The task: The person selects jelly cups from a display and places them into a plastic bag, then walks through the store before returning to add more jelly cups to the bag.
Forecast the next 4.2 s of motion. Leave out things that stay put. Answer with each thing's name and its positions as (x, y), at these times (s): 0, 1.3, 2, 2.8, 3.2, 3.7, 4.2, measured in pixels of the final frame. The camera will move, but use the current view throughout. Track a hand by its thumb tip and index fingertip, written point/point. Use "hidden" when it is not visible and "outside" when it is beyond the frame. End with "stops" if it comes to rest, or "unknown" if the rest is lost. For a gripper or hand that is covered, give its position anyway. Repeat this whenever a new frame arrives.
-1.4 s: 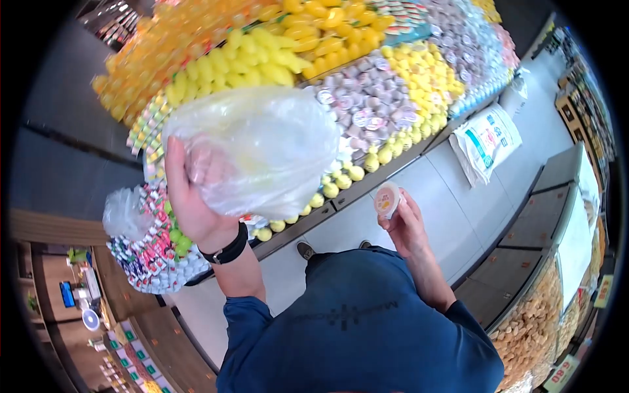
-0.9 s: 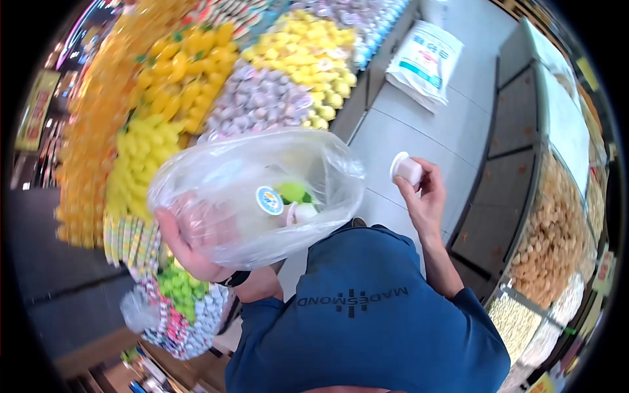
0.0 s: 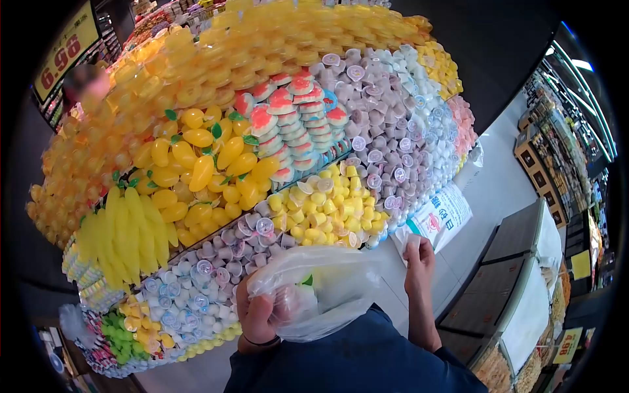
clear plastic bag: (316, 293) (377, 333) (380, 268) (387, 260) (391, 257) (390, 253) (393, 261)
green fruit-shaped jelly: hidden hidden hidden (359, 255) (357, 251) (360, 245) (421, 205)
left hand: (259, 300)/(266, 267) (351, 349)/(354, 333) (363, 283)/(351, 263) (365, 274)/(366, 265) (373, 274)/(374, 270) (362, 272)/(367, 270) (366, 283)/(368, 278)
right hand: (411, 244)/(411, 240) (369, 67)/(365, 51) (364, 273)/(349, 276) (369, 254)/(347, 255) (355, 247)/(345, 249) (371, 246)/(352, 242) (434, 208)/(401, 200)

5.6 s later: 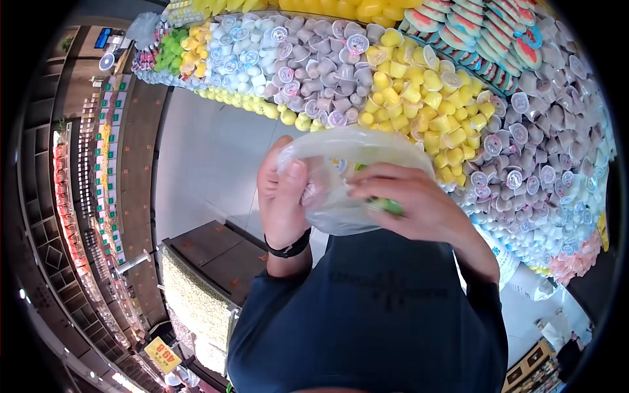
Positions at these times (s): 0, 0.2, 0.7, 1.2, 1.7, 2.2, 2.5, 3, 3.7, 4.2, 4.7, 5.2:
clear plastic bag: (352, 180) (362, 182) (355, 176) (371, 165) (384, 173) (403, 187) (412, 193) (389, 197) (413, 189) (421, 195) (443, 202) (480, 199)
green fruit-shaped jelly: (385, 204) (394, 203) (416, 199) (435, 195) (455, 192) (530, 203) (599, 189) (571, 198) (463, 221) hidden hidden hidden
green fruit-shaped jelly: hidden hidden hidden (373, 149) (398, 163) (417, 175) (432, 182) (406, 192) hidden hidden hidden hidden
white jelly cup with blue lid: (339, 167) (346, 169) (356, 173) (407, 174) (430, 182) (536, 172) hidden hidden hidden hidden hidden hidden
white jelly cup: hidden hidden hidden (368, 167) (392, 178) (410, 188) (410, 187) (410, 184) (409, 181) hidden hidden hidden
left hand: (292, 160)/(306, 158) (317, 166)/(330, 167) (293, 140)/(303, 138) (300, 127)/(309, 137) (315, 135)/(317, 142) (317, 143)/(325, 144) (312, 148)/(326, 152) (297, 165)/(305, 147) (372, 172)/(363, 170) (401, 189)/(391, 192) (414, 168)/(404, 172) (471, 162)/(452, 164)
right hand: (377, 207)/(364, 188) (356, 184)/(342, 162) (367, 194)/(365, 168) (419, 199)/(424, 155) (447, 202)/(431, 163) (547, 192)/(538, 156) unknown

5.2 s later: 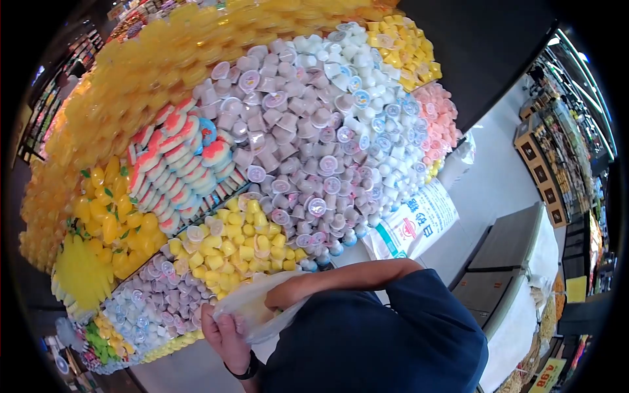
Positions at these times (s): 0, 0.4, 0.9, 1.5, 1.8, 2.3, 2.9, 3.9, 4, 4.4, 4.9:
clear plastic bag: (254, 308) (232, 302) (237, 321) (230, 318) (225, 334) (232, 363) (270, 374) outside outside outside outside
green fruit-shaped jelly: hidden (287, 268) (329, 56) (288, 213) (254, 314) hidden hidden hidden hidden hidden hidden
green fruit-shaped jelly: hidden hidden (251, 324) (228, 309) (221, 330) hidden hidden hidden hidden hidden hidden
white jelly cup: hidden (260, 282) (336, 36) hidden hidden hidden hidden hidden hidden hidden hidden
left hand: (217, 314)/(220, 319) (198, 336)/(191, 323) (196, 348)/(182, 334) (203, 345)/(196, 334) (204, 354)/(204, 348) (215, 390)/(218, 385) (261, 387)/(266, 385) outside outside outside outside
right hand: (286, 317)/(275, 311) (280, 282)/(264, 261) (326, 46)/(332, 49) (284, 190)/(276, 191) (254, 322)/(247, 318) (271, 331)/(258, 330) (288, 334)/(286, 333) (224, 380)/(226, 378) (218, 381)/(219, 378) outside (171, 388)/(173, 387)

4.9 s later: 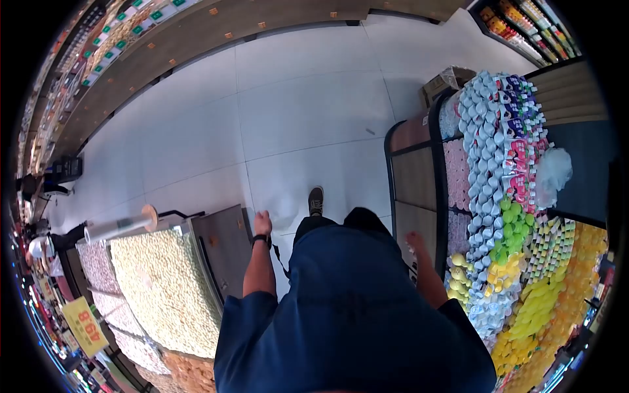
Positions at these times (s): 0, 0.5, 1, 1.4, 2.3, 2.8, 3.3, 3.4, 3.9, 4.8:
clear plastic bag: (280, 208) (294, 139) (301, 124) (336, 71) (381, 47) (395, 54) (415, 77) (408, 82) (385, 80) (413, 140)
left hand: (265, 211)/(264, 215) (272, 144)/(270, 151) (289, 126)/(284, 134) (318, 65)/(314, 71) (373, 35)/(366, 37) (392, 45)/(385, 45) (411, 58)/(405, 57) (406, 63)/(401, 62) (401, 80)/(398, 79) (418, 129)/(416, 126)
right hand: (403, 234)/(403, 237) (406, 186)/(406, 191) (424, 119)/(422, 122) (425, 126)/(423, 131) (425, 106)/(422, 109) (425, 125)/(421, 128) (397, 157)/(393, 158) (391, 158)/(388, 160) (356, 151)/(351, 152) (328, 207)/(326, 206)

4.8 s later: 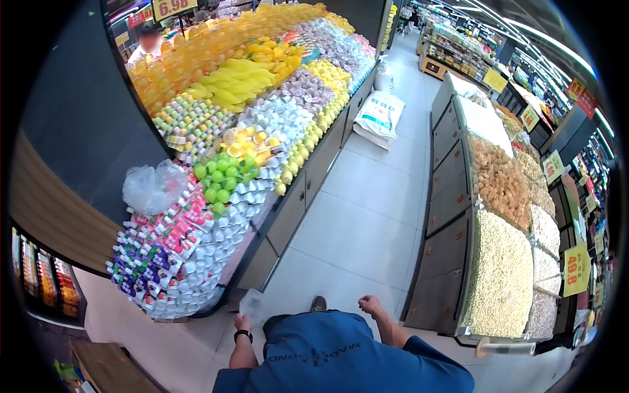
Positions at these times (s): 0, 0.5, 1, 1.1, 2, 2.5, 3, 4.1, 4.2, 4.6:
clear plastic bag: (254, 308) (286, 275) (315, 228) (327, 210) (362, 83) (340, 80) (323, 74) (290, 85) (290, 84) (288, 68)
left hand: (244, 313)/(242, 315) (270, 272)/(266, 275) (311, 221)/(309, 224) (322, 205)/(321, 208) (357, 84)/(358, 85) (333, 70)/(322, 72) (329, 65)/(316, 62) (285, 80)/(284, 83) (284, 79)/(284, 83) (281, 69)/(279, 72)
right hand: (359, 302)/(359, 303) (382, 317)/(380, 320) (397, 261)/(395, 265) (400, 247)/(399, 251) (379, 82)/(378, 79) (353, 89)/(347, 87) (333, 81)/(330, 79) (298, 87)/(293, 85) (298, 87)/(294, 86) (296, 97)/(282, 96)

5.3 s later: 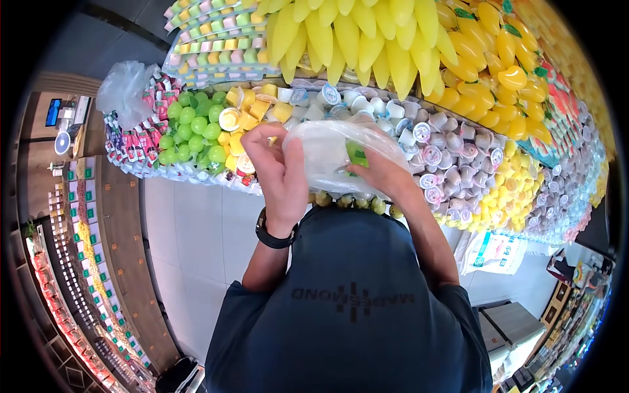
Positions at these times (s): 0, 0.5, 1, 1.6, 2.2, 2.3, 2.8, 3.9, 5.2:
clear plastic bag: (342, 157) (361, 157) (364, 154) (360, 151) (355, 150) (356, 149) (357, 152) (359, 151) (367, 151)
left hand: (299, 140)/(288, 133) (330, 159)/(327, 139) (347, 178)/(337, 142) (342, 171)/(334, 141) (337, 167)/(332, 143) (338, 170)/(333, 142) (338, 173)/(332, 142) unknown
right hand: (353, 165)/(352, 134) (363, 171)/(359, 146) (356, 175)/(352, 151) (349, 172)/(345, 147) (347, 162)/(346, 146) (351, 162)/(351, 146) (354, 167)/(358, 147) (358, 165)/(359, 146) (363, 169)/(369, 149)

